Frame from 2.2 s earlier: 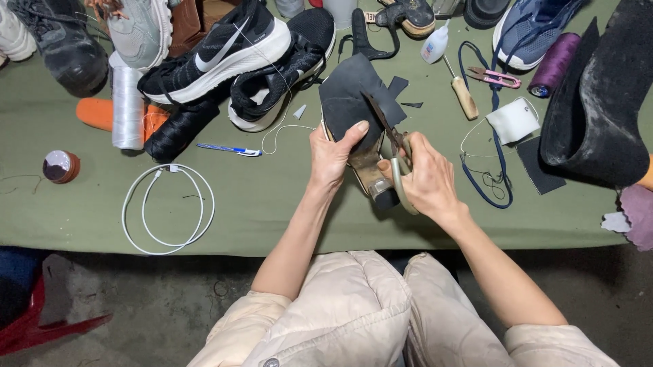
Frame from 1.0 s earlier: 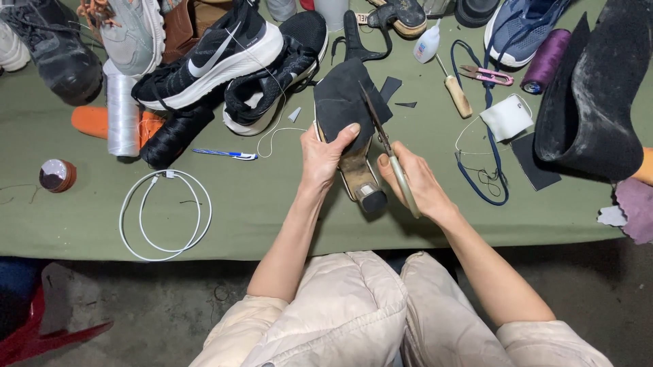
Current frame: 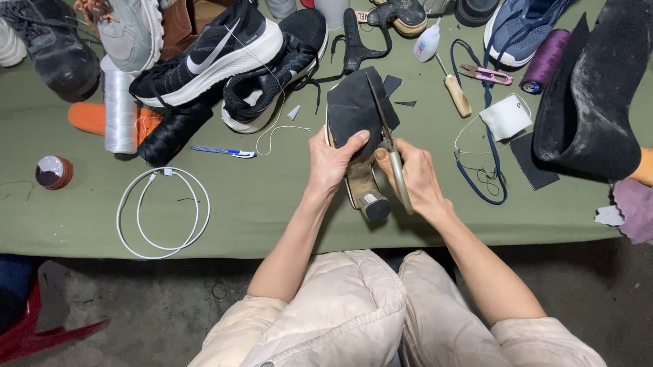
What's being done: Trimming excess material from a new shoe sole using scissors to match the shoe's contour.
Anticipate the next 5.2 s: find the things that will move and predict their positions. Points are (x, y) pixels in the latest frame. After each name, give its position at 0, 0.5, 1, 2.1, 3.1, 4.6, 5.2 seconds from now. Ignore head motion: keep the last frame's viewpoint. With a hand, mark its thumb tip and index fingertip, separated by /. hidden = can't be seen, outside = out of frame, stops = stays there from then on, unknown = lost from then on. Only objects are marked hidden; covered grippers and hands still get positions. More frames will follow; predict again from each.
white heeled sandal with black rubber sole: (357, 138) (359, 140) (360, 144) (351, 151) (330, 160) (347, 141) (356, 143)
large scissors with pale green handles: (390, 145) (391, 145) (395, 141) (403, 144) (450, 126) (446, 139) (446, 139)
left hand: (371, 134)/(357, 132) (373, 134)/(360, 131) (374, 143)/(363, 136) (369, 153)/(358, 142) (336, 162)/(335, 146) (361, 166)/(362, 134) (365, 157)/(360, 130)
right hand: (376, 149)/(393, 170) (380, 149)/(393, 174) (390, 142)/(394, 171) (399, 149)/(404, 173) (448, 146)/(461, 154) (400, 144)/(405, 132) (389, 127)/(405, 102)

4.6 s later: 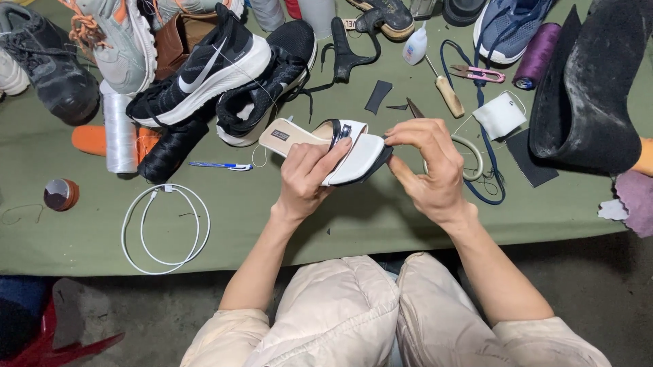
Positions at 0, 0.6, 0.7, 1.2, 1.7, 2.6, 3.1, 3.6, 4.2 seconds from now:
left hand: (349, 174)/(347, 142) (353, 164)/(346, 138) (356, 161)/(349, 144) (351, 137)/(344, 130) (351, 138)/(346, 133) (341, 129)/(348, 134) (338, 131)/(344, 133) (352, 139)/(347, 133) (351, 143)/(343, 146)
right hand: (383, 151)/(386, 139) (373, 134)/(387, 109) (370, 136)/(380, 111) (364, 142)/(366, 122) (364, 148)/(368, 126) (366, 148)/(367, 125) (362, 148)/(363, 123) (358, 152)/(367, 122) (353, 162)/(369, 120)

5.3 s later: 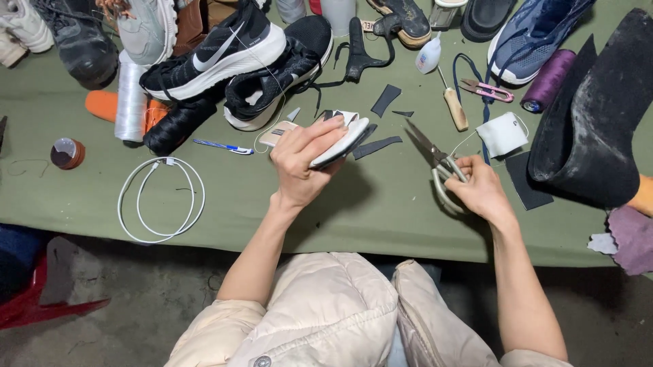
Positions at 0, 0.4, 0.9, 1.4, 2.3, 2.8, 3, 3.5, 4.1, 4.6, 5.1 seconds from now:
white heeled sandal with black rubber sole: (329, 141) (351, 145) (332, 149) (314, 154) (316, 156) (318, 158) (318, 158) (315, 162) (317, 162) (318, 164) (314, 167)
large scissors with pale green handles: (442, 163) (451, 174) (426, 171) (386, 153) (367, 145) (368, 155) (371, 159) (376, 156) (382, 166) (388, 167) (380, 164)
left hand: (346, 144)/(346, 132) (359, 154)/(369, 143) (349, 155)/(346, 140) (327, 153)/(316, 151) (332, 149)/(321, 147) (335, 150)/(324, 148) (334, 151)/(323, 149) (333, 158)/(320, 156) (337, 161)/(324, 157) (336, 165)/(324, 159) (337, 170)/(326, 164)
right hand: (449, 181)/(456, 168) (441, 194)/(455, 172) (408, 200)/(436, 166) (374, 181)/(405, 148) (354, 170)/(388, 144) (355, 178)/(388, 164) (359, 178)/(391, 167) (363, 180)/(396, 156) (363, 180)/(399, 176) (370, 189)/(402, 172) (364, 180)/(399, 175)

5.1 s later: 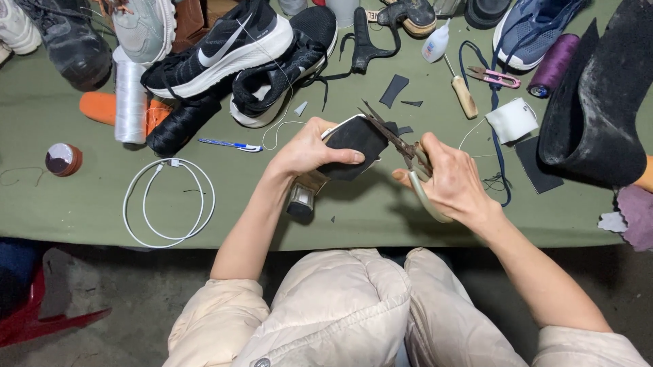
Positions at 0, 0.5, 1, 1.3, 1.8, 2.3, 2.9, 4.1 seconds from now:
white heeled sandal with black rubber sole: (337, 161) (334, 148) (334, 145) (333, 146) (334, 147) (338, 147) (336, 148) (332, 147)
large scissors with pale green handles: (410, 155) (435, 127) (415, 128) (422, 124) (410, 125) (412, 131) (411, 136) (438, 118)
left hand: (361, 164)/(349, 158) (350, 151)/(338, 144) (353, 147)/(343, 140) (350, 148)/(340, 141) (352, 148)/(341, 141) (354, 148)/(343, 142) (359, 151)/(345, 144) (352, 151)/(341, 143)
right hand: (391, 172)/(424, 165) (415, 145)/(441, 151) (404, 168)/(434, 135) (410, 163)/(443, 127) (401, 164)/(435, 127) (401, 164)/(435, 143) (403, 166)/(437, 147) (420, 141)/(456, 139)

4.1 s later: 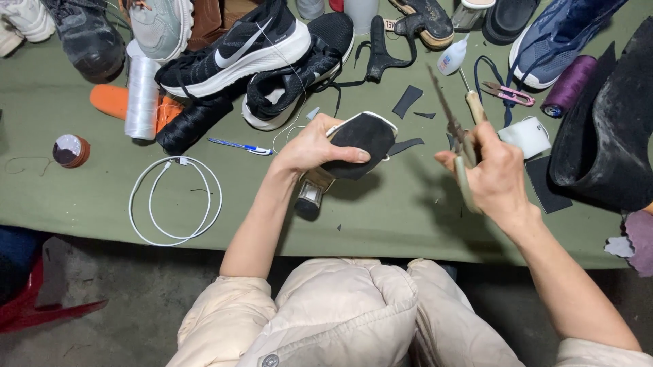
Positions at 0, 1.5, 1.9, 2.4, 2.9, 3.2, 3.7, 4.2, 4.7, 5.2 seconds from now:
white heeled sandal with black rubber sole: (346, 159) (360, 117) (367, 121) (377, 126) (374, 129) (371, 128) (368, 130) (370, 134) (377, 132) (383, 117)
large scissors with pale green handles: (459, 141) (476, 126) stops
left hand: (365, 164)/(355, 155) (365, 91)/(358, 97) (371, 86)/(367, 94) (346, 94)/(361, 93) (349, 102)/(358, 85) (342, 101)/(352, 86) (333, 110)/(345, 102) (355, 114)/(346, 105) (379, 131)/(367, 111) (380, 155)/(383, 137)
right hand: (434, 158)/(470, 158) (399, 103)/(401, 87) (373, 123)/(380, 95) (384, 124)/(389, 99) (389, 125)/(410, 98) (394, 124)/(399, 112) (389, 128)/(395, 119) (391, 127)/(399, 128) (380, 141)/(402, 90) (393, 140)/(409, 96)

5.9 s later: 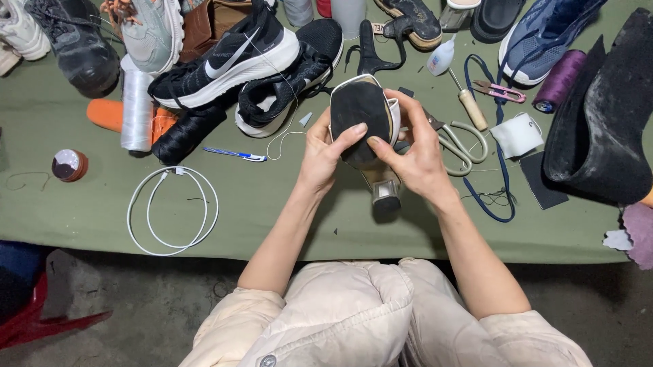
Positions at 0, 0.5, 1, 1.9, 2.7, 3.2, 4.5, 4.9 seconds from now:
white heeled sandal with black rubber sole: (366, 138) (359, 138) (358, 143) (364, 145) (334, 129) (318, 122) stops
large scissors with pale green handles: (447, 133) (447, 133) (447, 133) (447, 133) (441, 129) (439, 120) (347, 177) (349, 176)
left hand: (363, 124)/(354, 112) (358, 117)/(348, 104) (353, 117)/(345, 108) (371, 127)/(363, 123) (333, 108)/(322, 109) (312, 97)/(301, 103) (304, 98)/(292, 100) (309, 100)/(298, 102)
right hand: (369, 138)/(387, 91) (390, 123)/(390, 97) (375, 136)/(381, 109) (370, 139)/(386, 106) (450, 157)/(464, 143) (451, 162)/(449, 150) (329, 202)/(357, 192) (329, 200)/(355, 194)

